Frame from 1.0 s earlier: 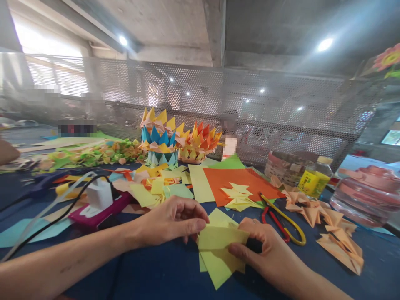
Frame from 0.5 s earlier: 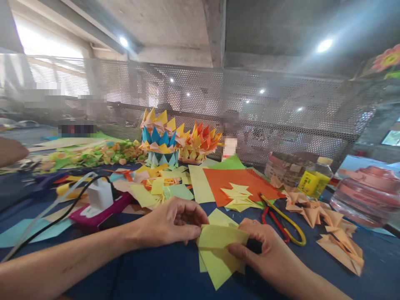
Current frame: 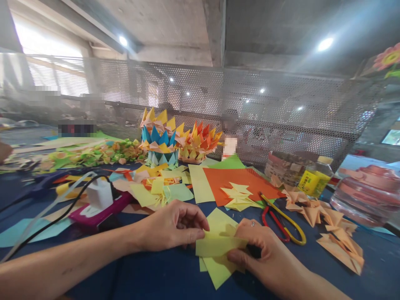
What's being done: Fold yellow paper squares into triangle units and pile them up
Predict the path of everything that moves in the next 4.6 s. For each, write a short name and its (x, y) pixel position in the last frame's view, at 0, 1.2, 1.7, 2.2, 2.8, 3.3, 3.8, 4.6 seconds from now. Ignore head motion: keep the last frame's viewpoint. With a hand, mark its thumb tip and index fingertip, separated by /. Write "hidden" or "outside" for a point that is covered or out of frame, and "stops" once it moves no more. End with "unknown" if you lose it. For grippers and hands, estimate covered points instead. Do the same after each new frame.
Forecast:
yellow paper square: (220, 247) (216, 252) (214, 248) (211, 248) (211, 248) (212, 250) stops
left hand: (208, 237)/(206, 235) (190, 261)/(206, 274) (201, 269)/(210, 275) (199, 258)/(212, 267) (202, 252)/(210, 266) (205, 262)/(200, 273) (205, 284)/(206, 276) (195, 246)/(205, 264)
right hand: (227, 251)/(236, 265) (235, 246)/(222, 258) (219, 264)/(227, 270) (216, 250)/(223, 259) (219, 247)/(223, 257) (219, 251)/(223, 257) (233, 255)/(224, 244) (234, 251)/(219, 265)

